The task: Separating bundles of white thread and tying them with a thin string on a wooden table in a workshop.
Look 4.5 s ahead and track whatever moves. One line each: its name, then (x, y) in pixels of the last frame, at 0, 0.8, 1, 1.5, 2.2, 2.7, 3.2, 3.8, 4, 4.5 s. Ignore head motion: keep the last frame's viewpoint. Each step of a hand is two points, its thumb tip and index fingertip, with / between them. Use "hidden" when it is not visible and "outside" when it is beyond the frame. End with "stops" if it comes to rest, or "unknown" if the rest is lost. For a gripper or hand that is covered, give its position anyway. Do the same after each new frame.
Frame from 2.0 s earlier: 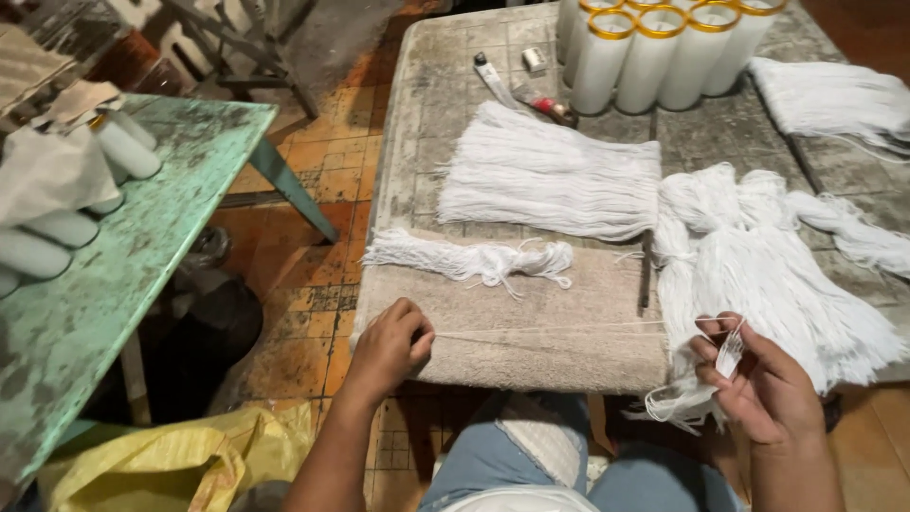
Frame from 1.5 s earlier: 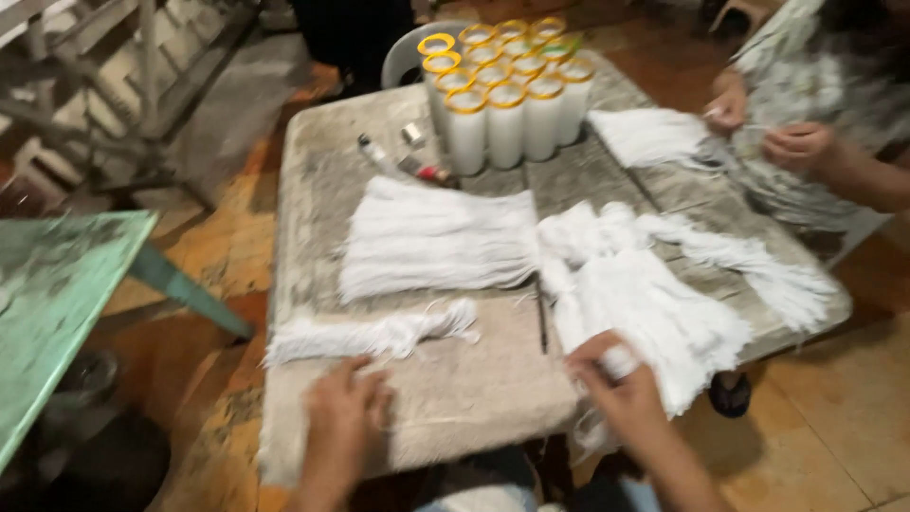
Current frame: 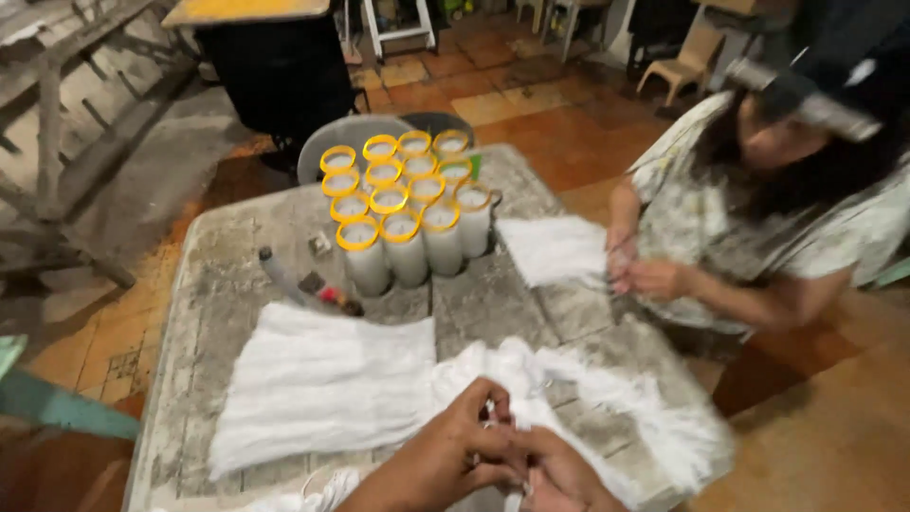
bunch of looped white threads: (523, 491) outside outside outside (905, 391) (894, 318) outside (849, 346) (772, 328) outside
single white string: hidden outside outside (906, 472) hidden hidden hidden hidden hidden hidden
left hand: (525, 477)/(525, 476) outside outside (880, 475)/(873, 488) (792, 343)/(790, 348) (901, 373)/(849, 365) (908, 396)/outside (799, 444)/(793, 436) outside outside
right hand: (501, 428)/(493, 422) outside outside outside outside/(905, 456) outside outside outside outside outside

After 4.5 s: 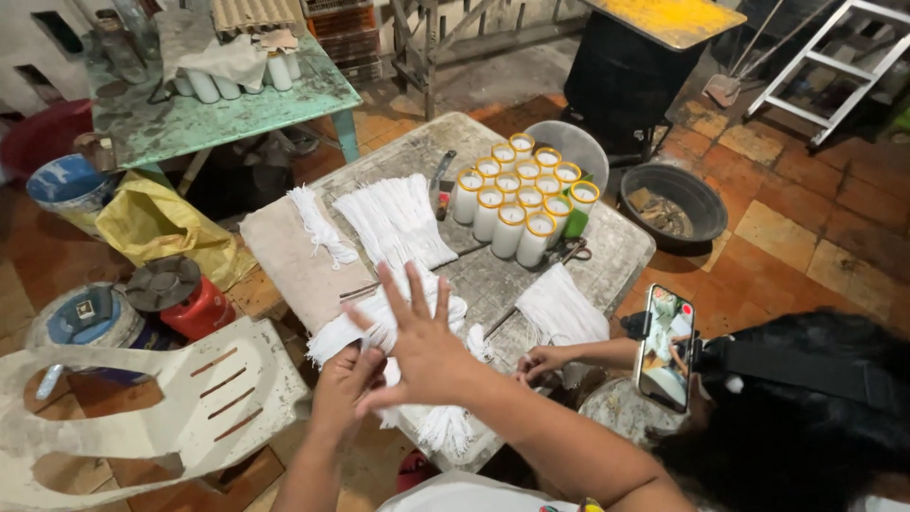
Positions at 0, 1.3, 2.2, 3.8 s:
bunch of looped white threads: (377, 338) outside outside hidden
left hand: (376, 352)/(381, 375) outside/(353, 509) (401, 502)/outside unknown
right hand: (357, 416)/(340, 312) outside outside unknown

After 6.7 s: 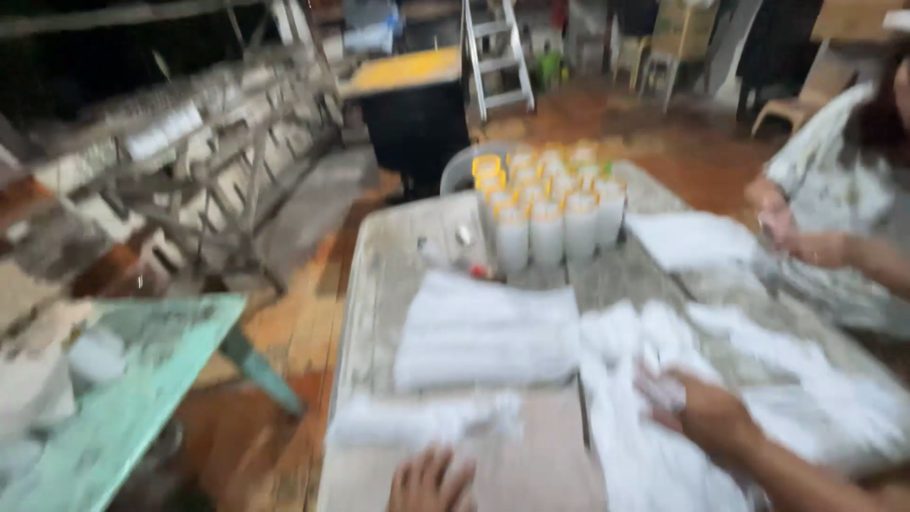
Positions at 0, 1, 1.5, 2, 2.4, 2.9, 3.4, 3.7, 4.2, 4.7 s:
small knotted white thread bundle: (424, 420) (417, 417) (409, 417) (396, 413) stops
bunch of looped white threads: (663, 393) (529, 392) (640, 408) (587, 489) (668, 490) (671, 497) (665, 493) (681, 504) (634, 463) (585, 482)
single white string: hidden hidden hidden hidden (501, 476) (496, 501) (502, 503) (497, 508) outside outside
left hand: (468, 502)/(466, 466) (484, 419)/(482, 397) (474, 406)/(478, 396) (554, 503)/(563, 428) (406, 467)/(418, 484) (390, 480)/(391, 475) (408, 494)/(408, 494) (408, 497)/(403, 492) (437, 474)/(450, 461) (520, 482)/(514, 484)
right hand: (645, 417)/(654, 382) (509, 404)/(512, 400) (638, 388)/(645, 384) (574, 507)/(567, 496) (642, 463)/(638, 469) (652, 465)/(653, 474) (638, 472)/(637, 480) (693, 474)/(701, 440) (586, 473)/(604, 432) (532, 479)/(556, 423)

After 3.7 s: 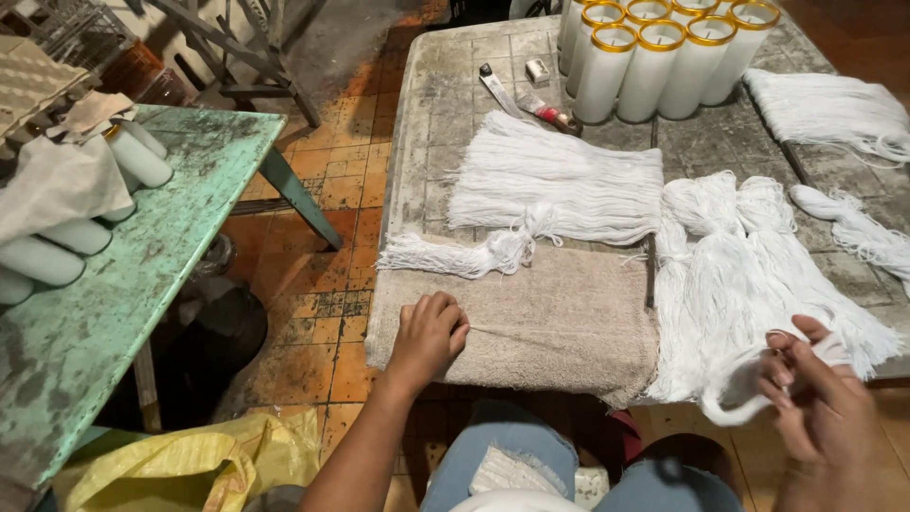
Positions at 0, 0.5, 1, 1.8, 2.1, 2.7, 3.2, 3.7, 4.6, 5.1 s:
small knotted white thread bundle: (458, 255) (458, 255) (458, 255) (458, 255) (458, 255) (458, 255) (459, 254) (476, 275) (473, 272) (468, 252)
bunch of looped white threads: (746, 377) (722, 335) (670, 344) (648, 344) (643, 345) (596, 369) (740, 334) (629, 312) (628, 344) (835, 422)
single white string: (555, 351) (545, 381) (556, 369) (588, 338) (594, 329) hidden hidden hidden hidden hidden
left hand: (466, 330)/(461, 325) (510, 314)/(520, 305) (596, 334)/(590, 334) (595, 338)/(592, 332) (589, 332)/(586, 327) (594, 333)/(598, 331) (543, 240)/(522, 225) (524, 311)/(524, 299) (521, 308)/(523, 299) (527, 248)/(521, 244)
right hand: (775, 354)/(791, 325) (665, 336)/(694, 302) (612, 333)/(650, 286) (611, 332)/(607, 335) (599, 335)/(601, 329) (558, 404)/(555, 363) (692, 316)/(719, 277) (593, 317)/(587, 309) (619, 290)/(618, 289) (898, 348)/(897, 365)

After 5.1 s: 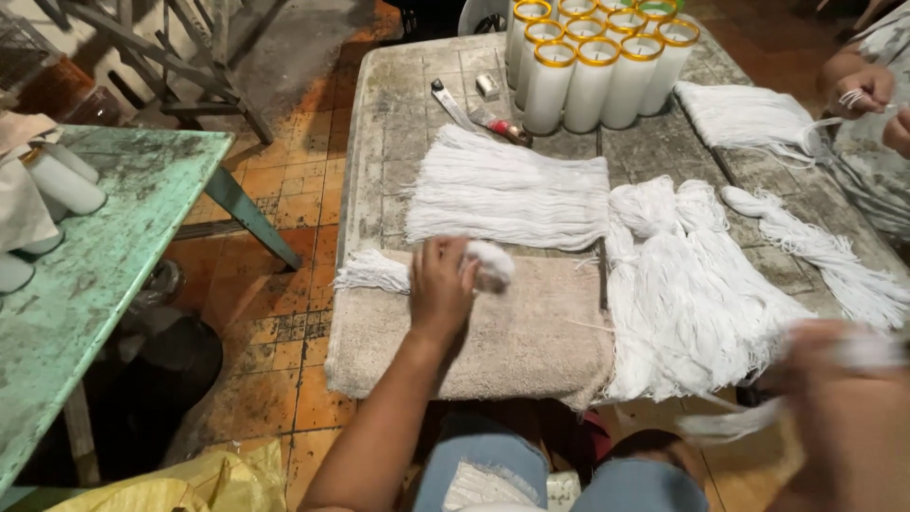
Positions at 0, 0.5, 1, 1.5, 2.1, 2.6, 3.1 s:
bunch of looped white threads: (768, 405) (642, 372) (581, 348) (632, 382) (631, 385) (638, 389) (622, 356)
single white string: (597, 327) (557, 324) (457, 333) (508, 326) (517, 331) (514, 322) (539, 338)
left hand: (479, 262)/(473, 258) (492, 331)/(502, 339) (560, 361)/(563, 327) (406, 321)/(409, 332) (427, 341)/(423, 341) (426, 313)/(421, 315) (489, 329)/(509, 316)
right hand: (812, 332)/(813, 348) (639, 326)/(641, 361) (554, 352)/(568, 334) (667, 331)/(664, 329) (668, 335)/(663, 337) (680, 342)/(674, 341) (584, 359)/(593, 347)

